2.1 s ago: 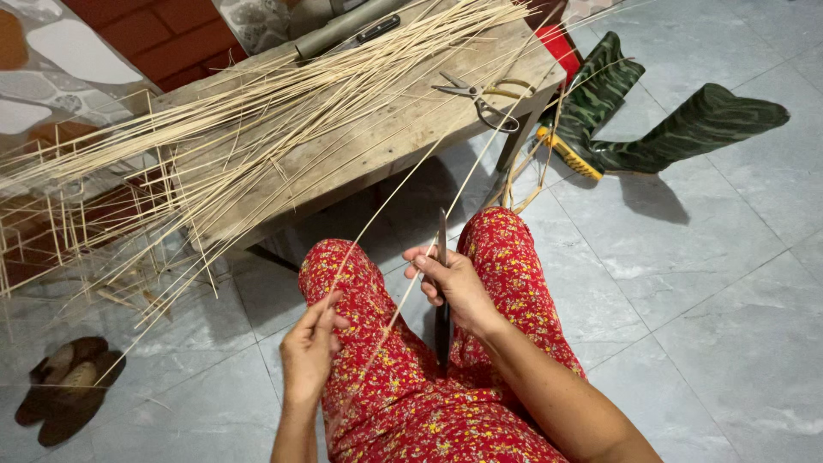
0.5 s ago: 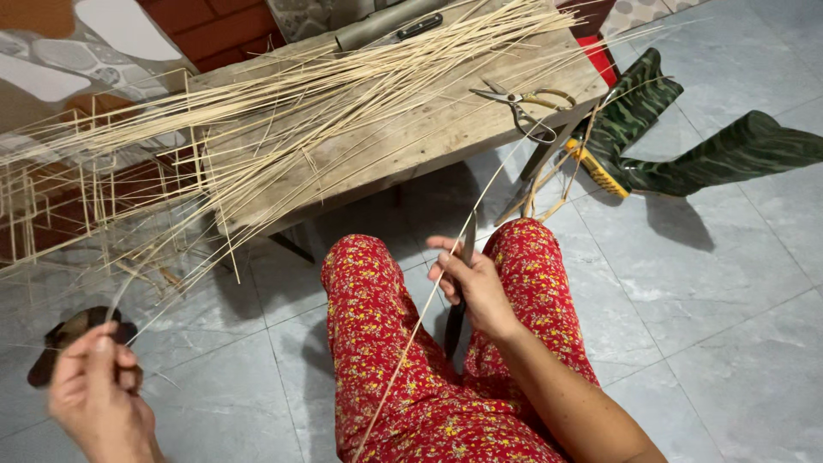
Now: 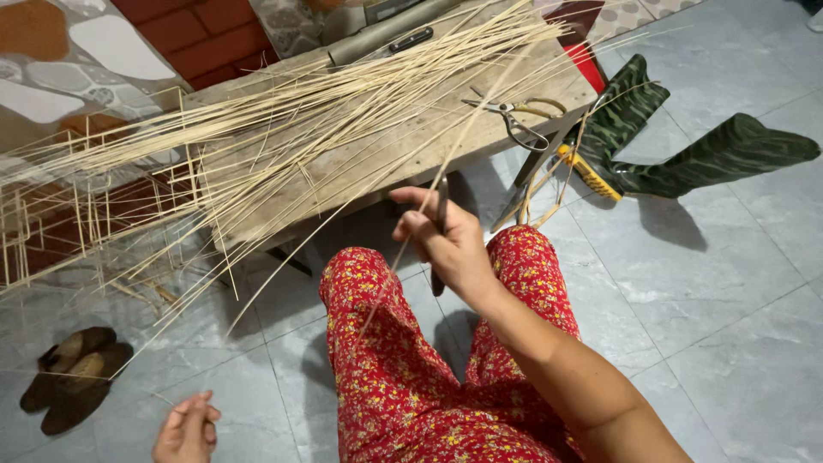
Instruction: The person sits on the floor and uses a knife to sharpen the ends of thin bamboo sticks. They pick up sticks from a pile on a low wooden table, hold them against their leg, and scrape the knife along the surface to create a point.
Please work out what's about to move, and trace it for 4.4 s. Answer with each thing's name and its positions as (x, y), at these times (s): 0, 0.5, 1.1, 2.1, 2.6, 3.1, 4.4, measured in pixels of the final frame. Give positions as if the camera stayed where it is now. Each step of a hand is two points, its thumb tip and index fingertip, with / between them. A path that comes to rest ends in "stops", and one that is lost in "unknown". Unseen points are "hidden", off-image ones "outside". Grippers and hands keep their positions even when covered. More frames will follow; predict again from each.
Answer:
black-handled knife: (440, 238) (331, 179) (157, 192) (430, 264) (485, 220) (541, 224) (477, 313)
thin bamboo stick: (435, 186) (297, 152) (145, 140) (411, 218) (486, 204) (519, 247) (440, 267)
left hand: (202, 401)/(208, 398) (259, 394)/(262, 390) (285, 394)/(287, 390) (270, 421)/(271, 411) unknown
right hand: (410, 215)/(395, 194) (284, 156)/(263, 135) (166, 229)/(143, 204) (400, 227)/(402, 235) (483, 184)/(473, 172) (587, 189)/(551, 194) (481, 297)/(451, 282)

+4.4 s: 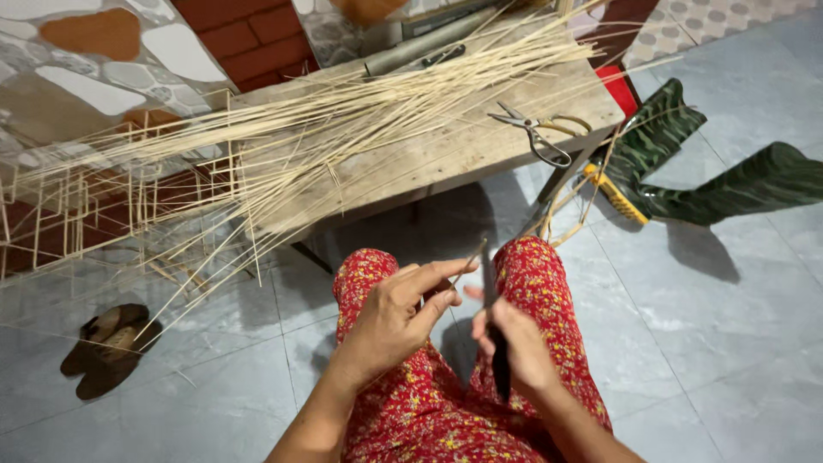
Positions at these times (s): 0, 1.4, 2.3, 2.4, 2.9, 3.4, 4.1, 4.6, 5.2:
black-handled knife: (494, 322) (500, 339) stops
thin bamboo stick: (460, 273) (462, 295) (463, 290) (466, 288) (465, 288) (464, 288) (464, 284) (459, 292) (459, 284)
left hand: (453, 295)/(467, 260) (464, 308)/(469, 282) (461, 303)/(463, 281) (459, 300)/(462, 280) (461, 301)/(465, 281) (460, 301)/(463, 281) stops
right hand: (498, 306)/(470, 291) (512, 327)/(484, 276) (510, 327)/(483, 276) (509, 330)/(484, 278) (510, 331)/(481, 281) (507, 328)/(480, 281) (507, 324)/(484, 279) (511, 329)/(471, 280) (504, 322)/(474, 277)

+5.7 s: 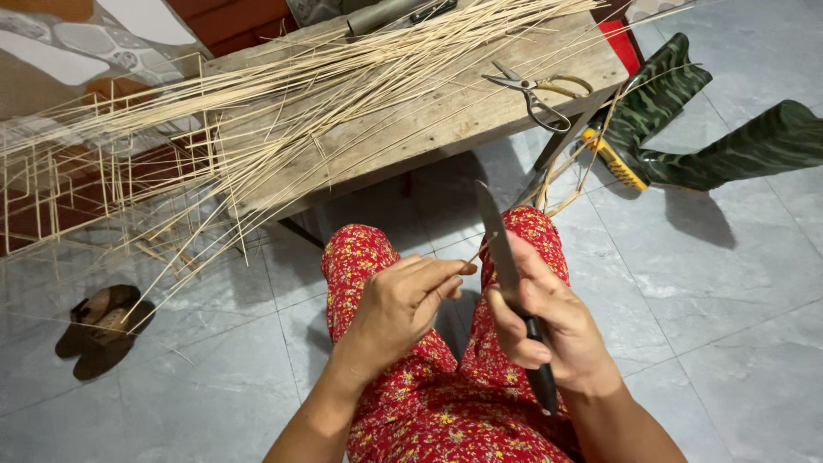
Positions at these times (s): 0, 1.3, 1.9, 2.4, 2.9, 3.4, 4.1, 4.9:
black-handled knife: (517, 298) (423, 323) (442, 314) (432, 310) (442, 301) (442, 300) (444, 284) (495, 269)
thin bamboo stick: (476, 255) (426, 227) (452, 186) (441, 186) (440, 187) (438, 187) (454, 204) (476, 232)
thin bamboo sliver: hidden hidden (445, 168) (424, 178) (465, 173) (421, 182) (362, 195) (272, 122)
left hand: (454, 279)/(465, 262) (458, 168)/(438, 116) (432, 209)/(429, 205) (421, 214)/(410, 192) (417, 227)/(413, 220) (419, 222)/(417, 213) (386, 222)/(390, 216) (270, 164)/(268, 156)
right hand: (533, 282)/(496, 233) (410, 301)/(392, 284) (419, 277)/(395, 255) (414, 283)/(394, 270) (424, 262)/(407, 249) (426, 262)/(406, 246) (437, 254)/(420, 240) (495, 247)/(472, 234)

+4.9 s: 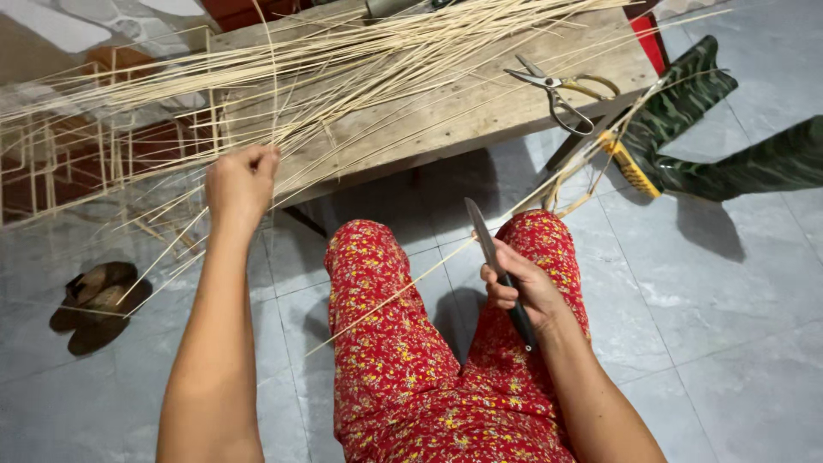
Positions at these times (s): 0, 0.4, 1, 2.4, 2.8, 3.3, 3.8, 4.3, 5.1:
black-handled knife: (500, 274) (489, 274) (514, 263) (517, 263) (514, 263) (512, 265) (491, 280) (497, 291) (468, 315)
thin bamboo stick: (482, 234) (488, 219) (500, 233) (541, 208) (535, 212) (532, 209) (494, 232) (476, 247) (457, 276)
thin bamboo sliver: (275, 109) (334, 144) (334, 144) (297, 70) (290, 96) (292, 94) hidden hidden hidden
left hand: (272, 153)/(270, 145) (380, 194)/(374, 164) (401, 296)/(413, 293) (307, 82)/(306, 39) (292, 132)/(300, 119) (293, 145)/(295, 124) (444, 270)/(456, 263) (389, 331)/(402, 320) (422, 315)/(431, 303)
right hand: (502, 251)/(479, 236) (491, 255)/(467, 235) (521, 240)/(493, 226) (518, 244)/(492, 235) (516, 243)/(490, 234) (510, 244)/(485, 234) (485, 270)/(471, 242) (490, 281)/(474, 242) (456, 315)/(442, 279)

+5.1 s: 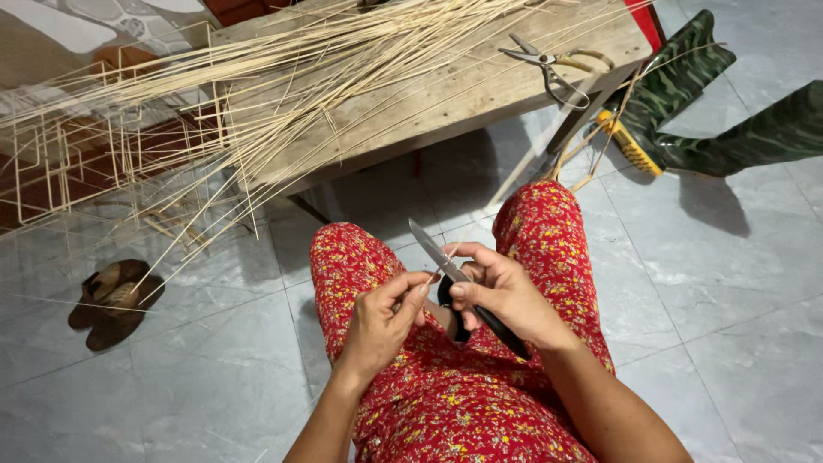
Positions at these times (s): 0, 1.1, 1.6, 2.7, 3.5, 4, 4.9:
black-handled knife: (468, 288) (648, 242) (505, 276) (479, 283) (477, 294) (495, 280) (511, 264)
thin bamboo stick: (457, 251) (519, 214) (431, 228) (468, 252) (477, 256) (482, 259) (480, 266)
left hand: (423, 289)/(432, 278) (309, 291)/(314, 282) (390, 254)/(388, 246) (422, 294)/(430, 287) (439, 302)/(446, 291) (428, 315)/(440, 308) (417, 321)/(431, 313)
right hand: (455, 287)/(442, 254) (682, 197)/(672, 173) (494, 263)/(484, 222) (467, 284)/(459, 251) (467, 295)/(458, 272) (484, 275)/(483, 268) (502, 259)/(498, 249)

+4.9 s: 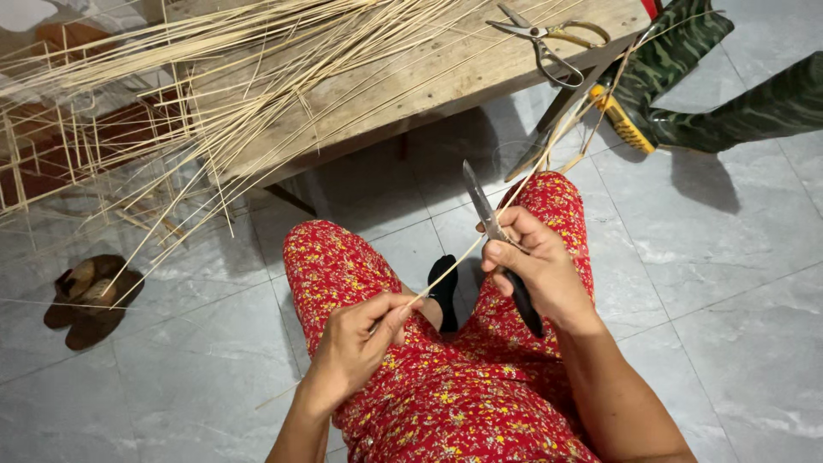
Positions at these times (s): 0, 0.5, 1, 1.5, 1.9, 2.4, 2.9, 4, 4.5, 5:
black-handled knife: (502, 248) (482, 258) (495, 236) (505, 213) (513, 191) (486, 246) (570, 224) (454, 287) (459, 289) (484, 263)
thin bamboo stick: (469, 251) (450, 256) (444, 256) (431, 259) (381, 285) (379, 252) (491, 215) (465, 238) stops
left hand: (406, 309)/(420, 300) (431, 282)/(443, 273) (405, 301)/(418, 294) (391, 304)/(403, 293) (364, 306)/(376, 296) (369, 274)/(379, 262) (387, 289)/(396, 286) (417, 279)/(423, 277) (420, 296)/(428, 291) (410, 309)/(420, 303)
right hand: (492, 243)/(488, 233) (469, 256)/(464, 244) (484, 227)/(481, 219) (497, 197)/(489, 192) (498, 173)/(492, 165) (468, 232)/(452, 204) (571, 191)/(549, 159) (440, 287)/(429, 262) (450, 285)/(440, 270) (473, 259)/(467, 248)

